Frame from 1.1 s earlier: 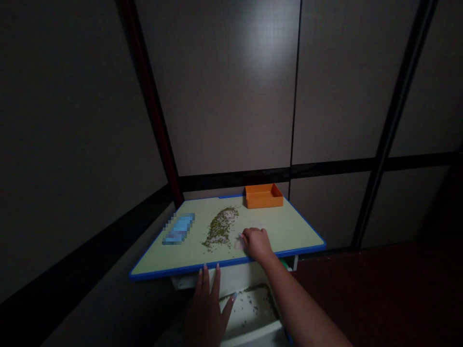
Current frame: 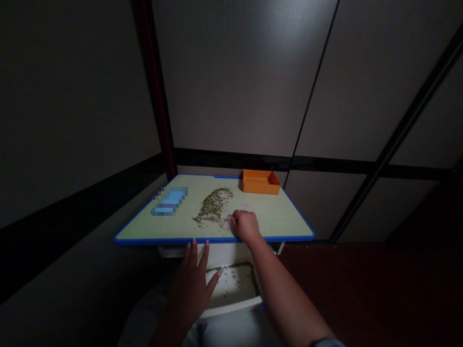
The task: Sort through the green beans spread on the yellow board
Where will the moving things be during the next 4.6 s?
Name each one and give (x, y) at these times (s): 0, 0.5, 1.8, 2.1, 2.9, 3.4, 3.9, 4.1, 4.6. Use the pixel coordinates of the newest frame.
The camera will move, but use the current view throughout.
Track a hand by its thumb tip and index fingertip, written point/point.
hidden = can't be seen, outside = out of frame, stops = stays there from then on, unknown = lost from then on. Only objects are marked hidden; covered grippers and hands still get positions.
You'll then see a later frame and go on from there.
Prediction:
clear plastic scraper: (229, 222) (236, 218) (231, 216) (235, 214) (233, 217) (237, 214) (229, 217) (228, 219) (226, 222)
right hand: (232, 218)/(234, 220) (240, 212)/(243, 215) (234, 210)/(236, 214) (238, 209)/(242, 212) (236, 212)/(238, 214) (242, 209)/(244, 212) (230, 214)/(233, 216) stops

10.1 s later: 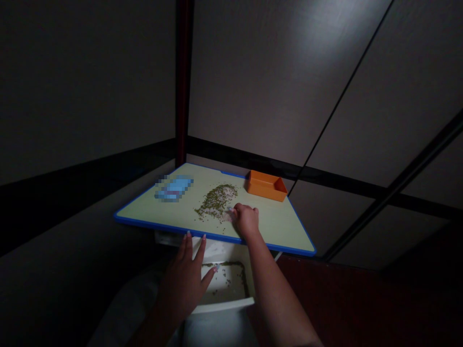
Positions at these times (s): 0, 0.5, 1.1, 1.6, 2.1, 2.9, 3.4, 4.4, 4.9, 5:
clear plastic scraper: (229, 215) (230, 218) (228, 218) (228, 218) (225, 219) (225, 223) (224, 224) (229, 219) stops
right hand: (233, 210)/(234, 213) (236, 212)/(236, 215) (234, 213)/(234, 215) (233, 213)/(232, 216) (230, 213)/(229, 216) (231, 217)/(230, 220) (229, 218)/(228, 220) (234, 214)/(234, 217) stops

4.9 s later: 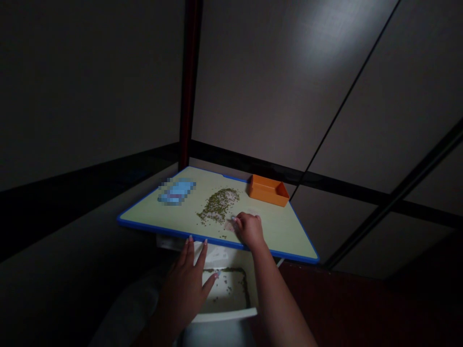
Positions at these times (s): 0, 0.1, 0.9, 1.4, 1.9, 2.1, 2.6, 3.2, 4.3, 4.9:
clear plastic scraper: (230, 224) (230, 224) (231, 225) (229, 225) (227, 224) (225, 226) (225, 229) (225, 231) (219, 229) (241, 219)
right hand: (236, 219)/(236, 221) (236, 220)/(236, 222) (237, 220)/(237, 222) (235, 221)/(236, 223) (231, 219)/(231, 220) (230, 219)/(229, 221) (229, 222)/(228, 224) (230, 225)/(230, 228) (224, 224)/(224, 224) (249, 215)/(247, 218)

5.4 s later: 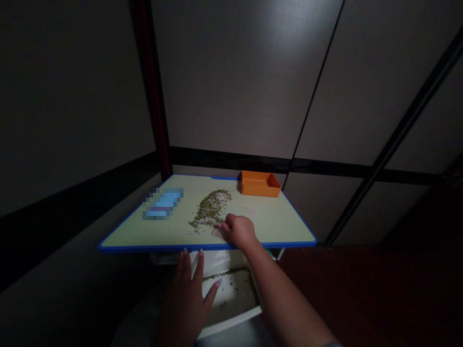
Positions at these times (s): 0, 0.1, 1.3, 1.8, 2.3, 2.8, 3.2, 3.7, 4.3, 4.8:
clear plastic scraper: (219, 229) (222, 227) (231, 219) (233, 219) (242, 214) (236, 201) (235, 202) (236, 207) (236, 205) (241, 207)
right hand: (222, 225)/(227, 225) (226, 222)/(230, 224) (236, 214)/(239, 218) (238, 213)/(239, 212) (248, 205)/(251, 211) (235, 213)/(235, 199) (236, 216)/(234, 200) (240, 209)/(245, 217) (242, 211)/(240, 202) (249, 208)/(245, 204)

